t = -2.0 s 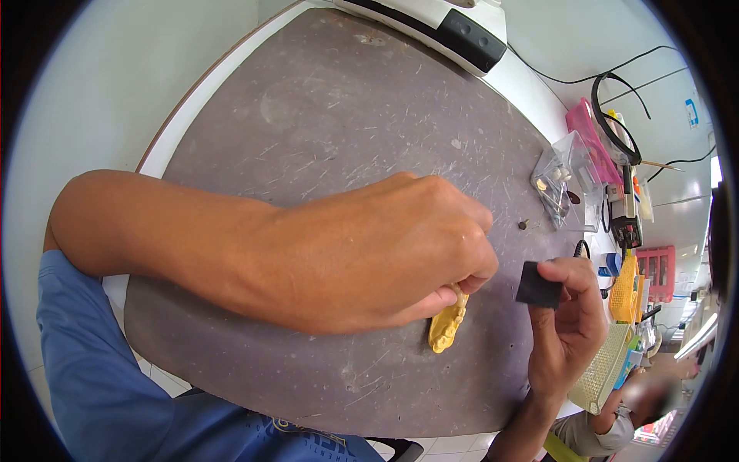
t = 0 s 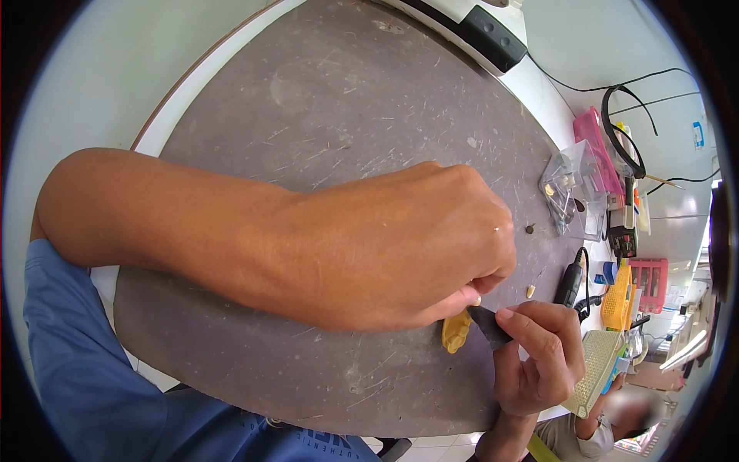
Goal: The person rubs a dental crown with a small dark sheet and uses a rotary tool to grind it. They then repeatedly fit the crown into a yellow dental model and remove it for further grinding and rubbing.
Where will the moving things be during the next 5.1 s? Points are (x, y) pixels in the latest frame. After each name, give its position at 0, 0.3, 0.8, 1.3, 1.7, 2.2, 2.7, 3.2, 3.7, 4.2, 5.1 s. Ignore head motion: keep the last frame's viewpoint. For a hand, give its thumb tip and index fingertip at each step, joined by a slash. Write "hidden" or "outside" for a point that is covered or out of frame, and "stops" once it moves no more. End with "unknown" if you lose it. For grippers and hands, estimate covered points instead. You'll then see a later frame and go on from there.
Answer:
small dark sheet: (488, 326) (489, 321) (496, 314) (496, 321) (495, 320) (498, 320) (516, 278) stops
black rotary tool: (568, 285) (568, 285) (568, 285) (568, 285) (568, 285) (568, 285) (568, 285) (571, 321) outside outside outside
yellow dental model: hidden (456, 332) (461, 330) (458, 335) (459, 335) (460, 334) (455, 325) (442, 275) stops
small dental crown: hidden hidden hidden hidden hidden hidden hidden (508, 352) (464, 402) stops
right hand: (500, 336)/(502, 308) (499, 334)/(501, 307) (495, 317)/(506, 297) (486, 327)/(491, 298) (490, 322)/(495, 295) (496, 322)/(496, 301) (564, 289)/(592, 283) (559, 324)/(550, 350) outside/(511, 412) (421, 445)/(469, 442) (432, 440)/(465, 433)

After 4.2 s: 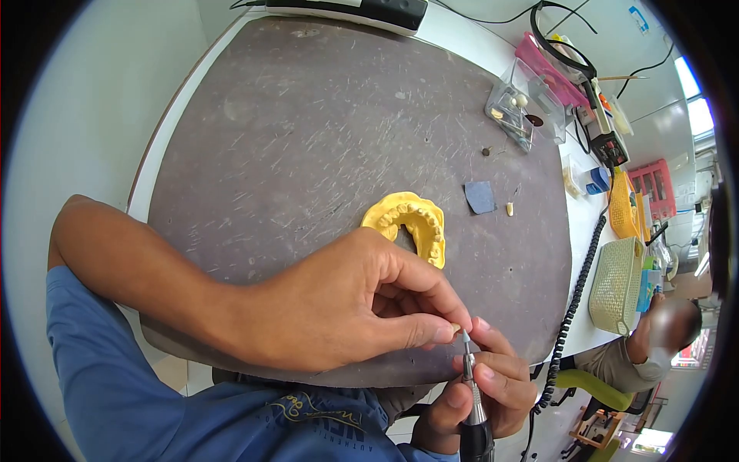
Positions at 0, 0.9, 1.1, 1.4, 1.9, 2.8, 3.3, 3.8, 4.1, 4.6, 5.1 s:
black rotary tool: (476, 425) (472, 406) (473, 406) (473, 408) (472, 405) stops
right hand: (433, 382)/(481, 366) (439, 371)/(474, 357) (446, 372)/(478, 358) (446, 378)/(478, 365) (430, 394)/(472, 365) (433, 394)/(472, 363) (433, 391)/(472, 361) (433, 392)/(474, 359) (436, 394)/(477, 362) (435, 396)/(475, 363) (428, 394)/(470, 363)

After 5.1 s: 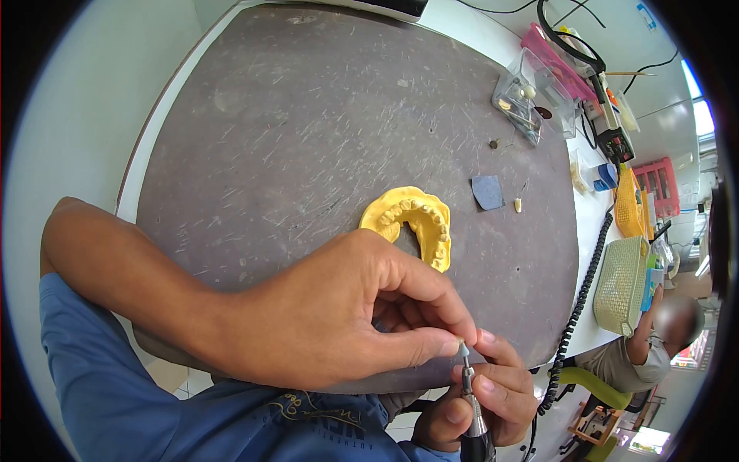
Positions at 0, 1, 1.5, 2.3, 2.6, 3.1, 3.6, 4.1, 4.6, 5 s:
black rotary tool: (475, 433) (473, 439) (605, 369) (564, 212) (558, 202) stops
yellow dental model: (410, 214) (410, 214) (410, 214) (410, 214) (410, 214) (432, 255) (438, 247) (416, 224) stops
small dental crown: (460, 340) hidden hidden (443, 216) (439, 219) (439, 218) (433, 208) (427, 198) (422, 198) (421, 199)
right hand: (428, 415)/(473, 381) (427, 418)/(471, 380) (581, 334)/(553, 334) (552, 241)/(565, 237) (552, 236)/(574, 231) (413, 298)/(463, 247) (420, 275)/(459, 254) (428, 260)/(465, 249) unknown

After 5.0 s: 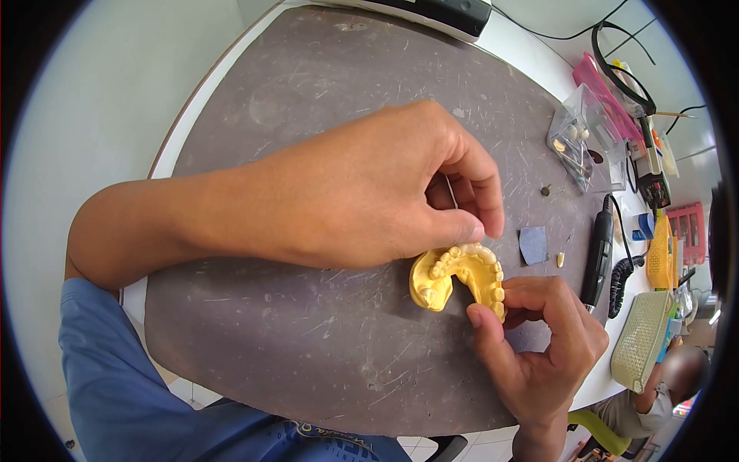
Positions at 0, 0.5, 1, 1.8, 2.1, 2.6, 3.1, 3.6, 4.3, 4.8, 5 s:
yellow dental model: (462, 269) (465, 267) (470, 276) (494, 271) (496, 267) (494, 269) (488, 281) (485, 282) (484, 282) (491, 274) (492, 293)
left hand: (480, 239)/(481, 237) (473, 241)/(482, 244) (466, 244)/(462, 243) (466, 274)/(514, 242) (478, 291)/(521, 257) (475, 290)/(513, 259) (473, 309)/(514, 263) (475, 314)/(503, 262) (477, 320)/(492, 262) (474, 300)/(517, 260) (469, 303)/(506, 280)
right hand: (468, 310)/(507, 301) (473, 303)/(516, 297) (495, 284)/(525, 268) (481, 317)/(534, 283) (498, 314)/(536, 265) (501, 314)/(529, 270) (505, 320)/(524, 273) (507, 319)/(521, 275) (508, 319)/(522, 272) (544, 292)/(570, 249) (578, 260)/(590, 223)

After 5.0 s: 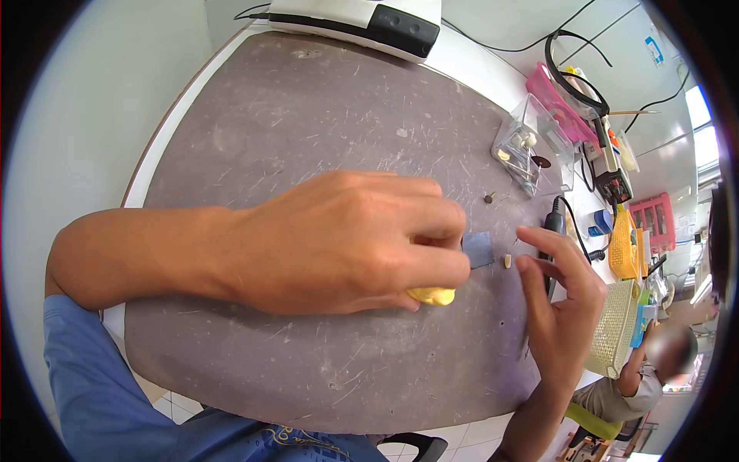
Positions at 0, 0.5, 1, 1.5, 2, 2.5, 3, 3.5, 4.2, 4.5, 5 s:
small dark sheet: (478, 249) (477, 255) (469, 275) (452, 285) (445, 289) (445, 291) (443, 292) stops
yellow dental model: (432, 293) (426, 284) (420, 282) (412, 286) (410, 285) (410, 286) (408, 284) (406, 281) (404, 276) stops
left hand: (413, 304)/(443, 281) (390, 289)/(415, 276) (398, 285)/(409, 267) (402, 286)/(408, 268) (400, 287)/(410, 273) stops
right hand: (523, 259)/(532, 225) (501, 255)/(496, 235) (489, 284)/(480, 273) (461, 295)/(462, 291) (453, 299)/(458, 295) (451, 304)/(456, 299) (450, 308)/(452, 301) (448, 307)/(449, 301) (450, 303)/(437, 278) (445, 299)/(437, 278) (448, 296)/(445, 279)

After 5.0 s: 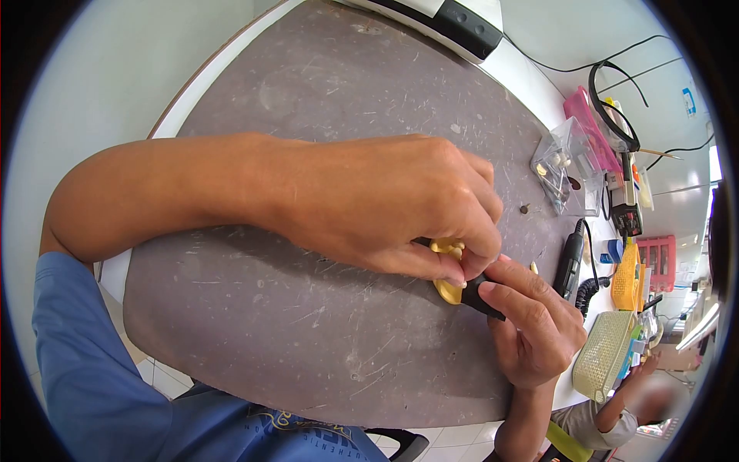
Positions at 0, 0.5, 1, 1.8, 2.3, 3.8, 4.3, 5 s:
small dark sheet: (479, 297) (478, 297) (527, 244) (532, 252) stops
black rotary tool: (568, 267) (568, 267) (568, 267) (591, 309) outside (483, 461) stops
yellow dental model: (448, 270) (449, 273) (468, 286) (462, 271) (458, 262) stops
small dental crown: hidden hidden hidden (507, 313) (474, 375) (474, 383) stops
left hand: (446, 282)/(456, 271) (441, 287)/(450, 270) (437, 286)/(448, 267) (505, 323)/(507, 320) (467, 386)/(472, 377) (466, 391)/(472, 378) stops
right hand: (482, 297)/(485, 281) (483, 298)/(487, 280) (553, 266)/(551, 239) (572, 320)/(558, 347) (499, 432)/(522, 400) (441, 424)/(497, 416) stops

